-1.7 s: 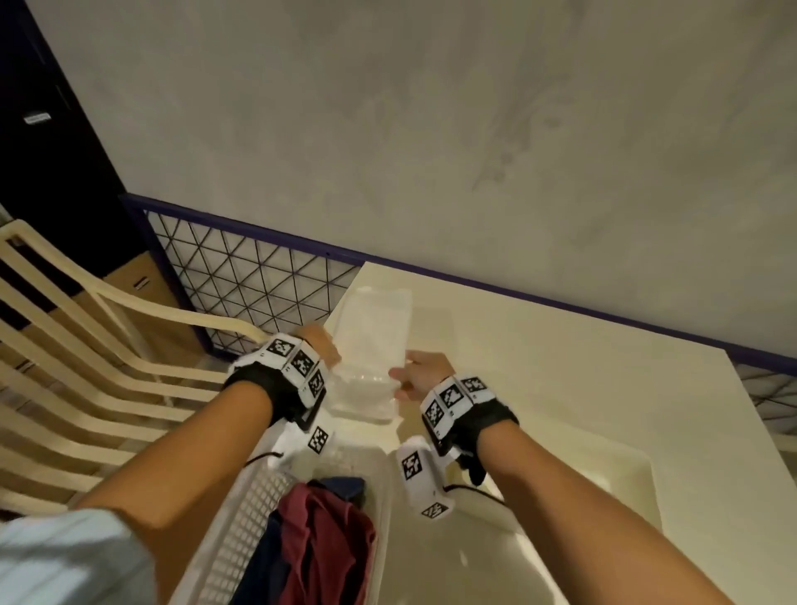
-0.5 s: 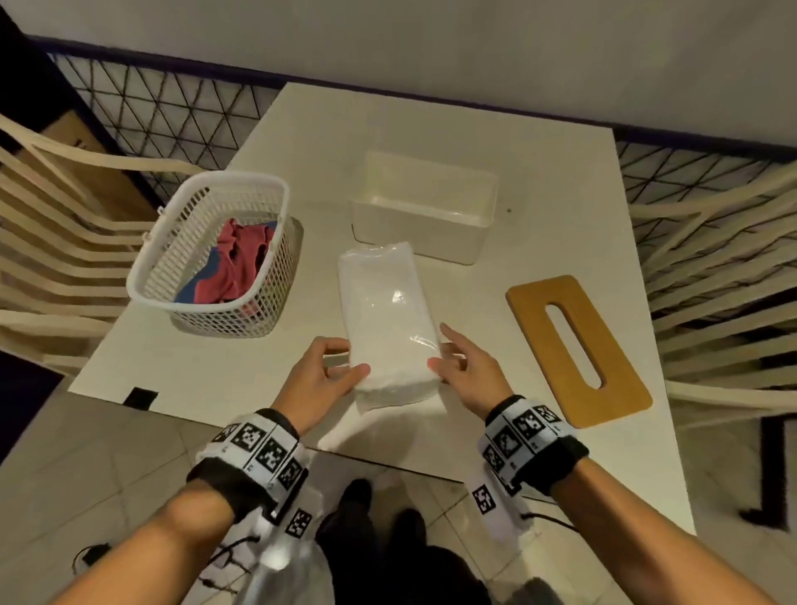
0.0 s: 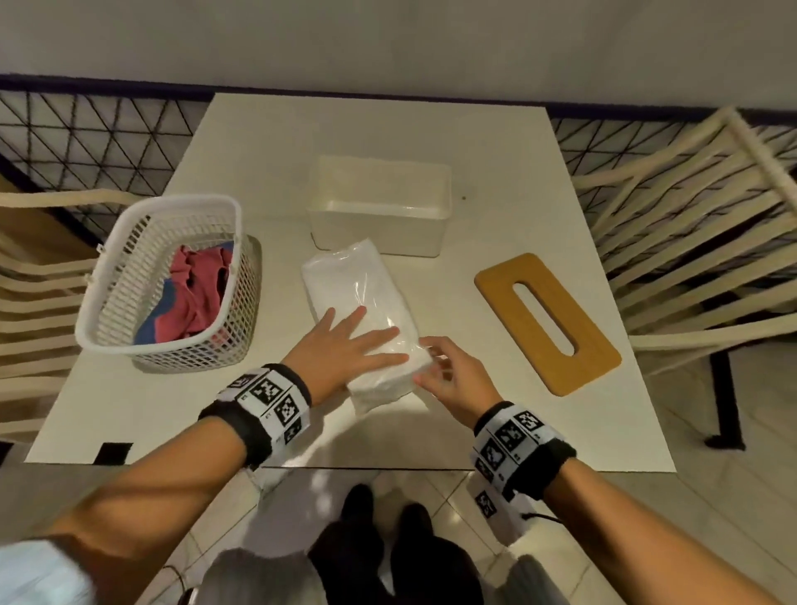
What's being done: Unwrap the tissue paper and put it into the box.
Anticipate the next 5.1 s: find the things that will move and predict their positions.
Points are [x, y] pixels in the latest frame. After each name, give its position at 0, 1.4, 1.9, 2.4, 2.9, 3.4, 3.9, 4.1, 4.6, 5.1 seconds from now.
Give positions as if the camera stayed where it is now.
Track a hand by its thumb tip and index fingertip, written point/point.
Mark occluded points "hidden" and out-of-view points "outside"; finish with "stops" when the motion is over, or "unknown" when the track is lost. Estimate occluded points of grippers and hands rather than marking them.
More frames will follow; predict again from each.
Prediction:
stack of white tissue paper: [364, 318] [341, 275] [344, 283] [360, 270] [357, 247] [400, 301] [374, 332] [375, 326] [368, 305] [362, 308]
clear plastic wrapper: [364, 318] [341, 275] [344, 283] [360, 270] [358, 250] [400, 301] [374, 332] [375, 326] [368, 305] [365, 308]
left hand: [349, 372]/[414, 345] [370, 309]/[356, 226] [370, 310]/[357, 239] [359, 312]/[347, 233] [354, 290]/[328, 211] [411, 365]/[370, 272] [415, 454]/[428, 378] [412, 440]/[430, 361] [450, 359]/[424, 306] [475, 335]/[432, 296]
right hand: [413, 373]/[415, 340] [344, 239]/[348, 241] [336, 250]/[343, 240] [386, 261]/[376, 226] [420, 298]/[417, 299] [444, 324]/[430, 325] [424, 298]/[419, 333] [441, 303]/[445, 310] [453, 327]/[456, 341] [458, 293]/[468, 294]

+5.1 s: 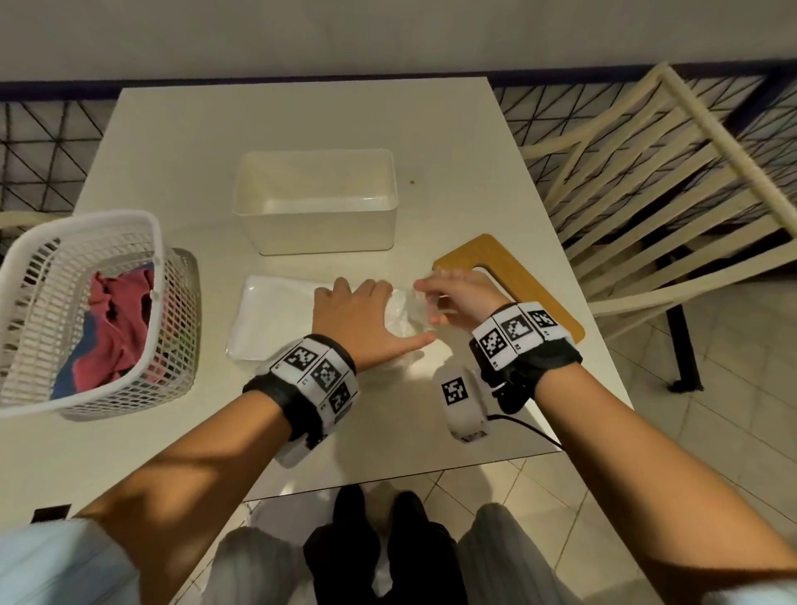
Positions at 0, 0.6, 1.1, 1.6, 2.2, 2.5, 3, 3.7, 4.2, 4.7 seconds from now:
clear plastic wrapper: [314, 319] [318, 309] [311, 313] [318, 314] [317, 321] [318, 321] [322, 314] [315, 316] [311, 307] [330, 323]
left hand: [434, 333]/[387, 295] [401, 285]/[382, 258] [381, 296]/[410, 286] [376, 385]/[388, 281] [383, 365]/[381, 273] [381, 377]/[384, 274] [386, 371]/[388, 270] [364, 391]/[387, 313] [380, 379]/[382, 306] [267, 277]/[227, 278]
right hand: [412, 289]/[423, 290] [417, 318]/[408, 307] [411, 285]/[403, 283] [410, 315]/[411, 310] [394, 381]/[399, 380] [376, 388]/[367, 374] [402, 316]/[402, 326] [389, 330]/[396, 342] [383, 321]/[394, 326] [395, 305]/[397, 314]

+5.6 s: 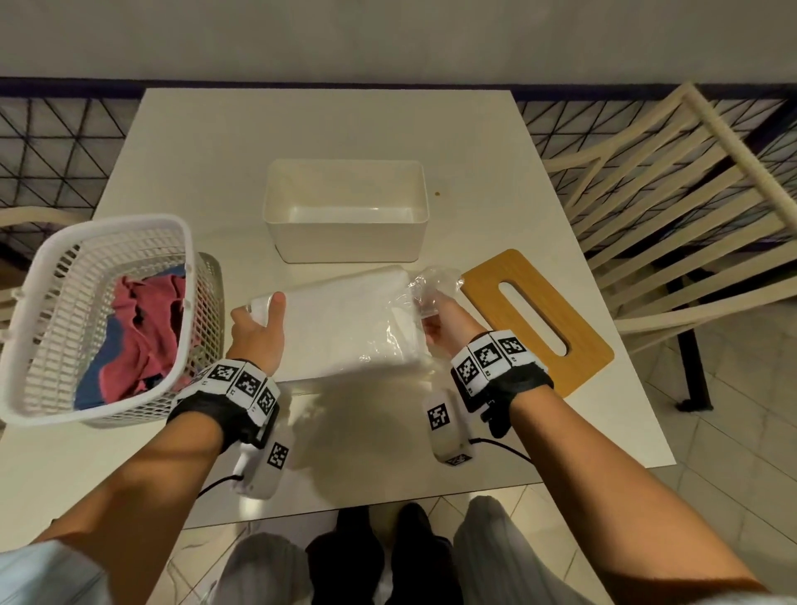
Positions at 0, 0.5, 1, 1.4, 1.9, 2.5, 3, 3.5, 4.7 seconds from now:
stack of white tissue paper: [342, 327] [348, 329] [352, 327] [374, 334] [381, 335] [400, 337] [393, 329] [454, 315] [360, 56]
clear plastic wrapper: [351, 327] [355, 329] [358, 327] [377, 332] [383, 332] [386, 331] [385, 330] [357, 333] [370, 344]
left hand: [277, 293]/[243, 306] [279, 292]/[249, 305] [272, 292]/[248, 310] [287, 298]/[271, 313] [279, 304]/[279, 316] [410, 275]/[411, 286] [380, 363]/[327, 276] [328, 368]/[312, 329] [200, 37]/[287, 69]
right hand: [413, 291]/[412, 309] [420, 297]/[423, 315] [393, 307]/[407, 311] [426, 320]/[431, 320] [420, 311]/[439, 315] [422, 313]/[435, 319] [438, 303]/[444, 327] [496, 297]/[501, 295] outside/[423, 37]

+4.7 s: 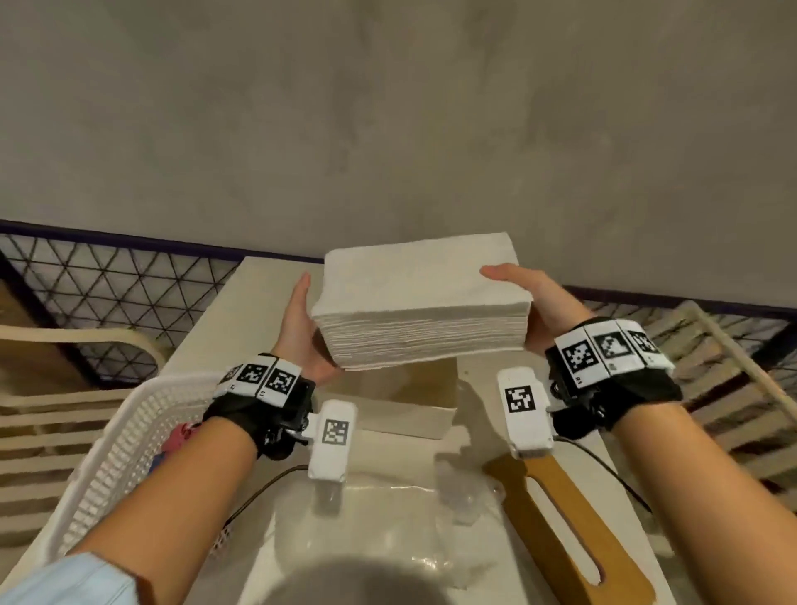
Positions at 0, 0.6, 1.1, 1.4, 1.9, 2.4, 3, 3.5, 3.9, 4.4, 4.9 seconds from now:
stack of white tissue paper: [421, 299] [391, 357] [400, 378] [395, 380] [387, 384] [385, 391] [399, 386] stops
left hand: [312, 274]/[366, 296] [359, 344]/[351, 356] [381, 367]/[340, 367] [375, 373]/[329, 356] [360, 366]/[319, 345] [348, 380]/[337, 375] [342, 394]/[336, 394] [343, 396]/[337, 395] [362, 394]/[347, 375] [344, 406]/[357, 396] [352, 409]/[365, 409]
right hand: [472, 271]/[468, 289] [425, 340]/[423, 359] [425, 378]/[463, 376] [419, 377]/[460, 366] [420, 387]/[428, 362] [419, 383]/[437, 367] [460, 392]/[452, 382] [455, 376]/[455, 354] [455, 378]/[460, 371] [469, 392]/[475, 392] [455, 351]/[456, 372]

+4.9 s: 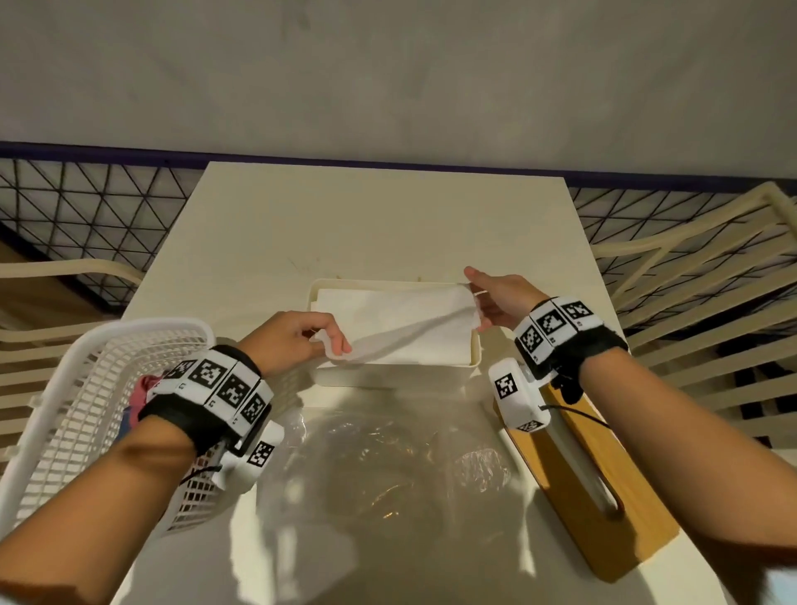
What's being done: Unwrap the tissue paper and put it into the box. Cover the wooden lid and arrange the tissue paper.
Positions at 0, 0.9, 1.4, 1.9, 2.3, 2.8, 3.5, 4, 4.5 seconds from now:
slotted wooden lid: [588, 476] [588, 476] [588, 476] [588, 476] [588, 476] [588, 476] [567, 431] [520, 362] [543, 393]
left hand: [334, 352]/[344, 358] [324, 359]/[340, 332] [321, 351]/[339, 341] [338, 315]/[317, 345] [335, 330]/[310, 295] [359, 376]/[358, 339] [335, 366]/[315, 320] [318, 320]/[313, 298] [326, 316]/[317, 301]
right hand: [460, 273]/[461, 299] [435, 327]/[423, 316] [435, 341]/[425, 334] [396, 395]/[412, 320] [449, 319]/[452, 272] [432, 367]/[432, 346] [520, 428]/[543, 385] [495, 369]/[513, 336] [489, 407]/[509, 390]

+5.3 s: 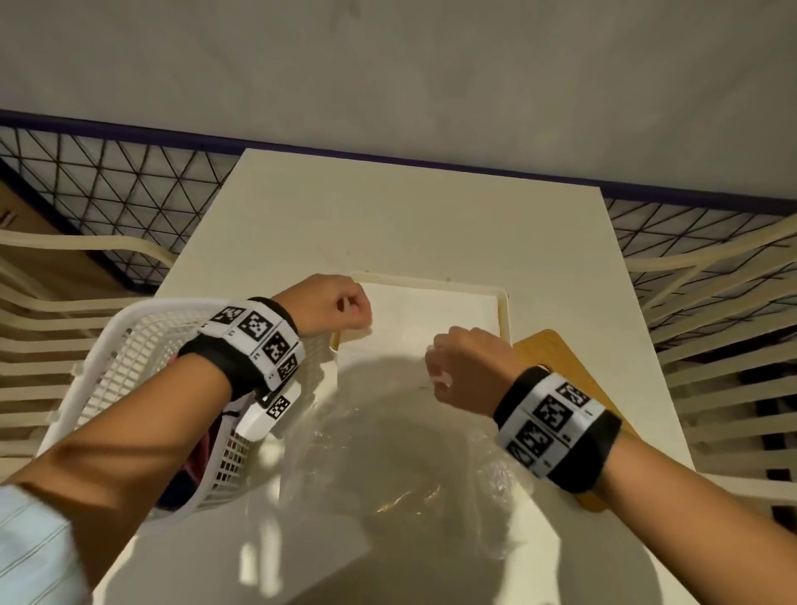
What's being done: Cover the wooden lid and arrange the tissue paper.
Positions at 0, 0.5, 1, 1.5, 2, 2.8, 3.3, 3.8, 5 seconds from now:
stack of white tissue paper: [417, 322] [426, 321] [426, 322] [415, 318] [397, 316] [397, 318] [421, 311] [429, 322] [422, 330]
left hand: [371, 317]/[369, 317] [387, 345]/[387, 336] [381, 301]/[382, 304] [381, 256]/[382, 255] [368, 275]/[358, 278] [374, 276]/[369, 276] [370, 282]/[378, 280] [390, 349]/[387, 332] [375, 428]/[385, 345]
right hand: [433, 375]/[435, 375] [417, 388]/[407, 352] [385, 375]/[395, 363] [405, 324]/[382, 307] [405, 310]/[408, 293] [401, 301]/[401, 287] [386, 347]/[376, 311] [437, 460]/[426, 370] [484, 432]/[463, 356]

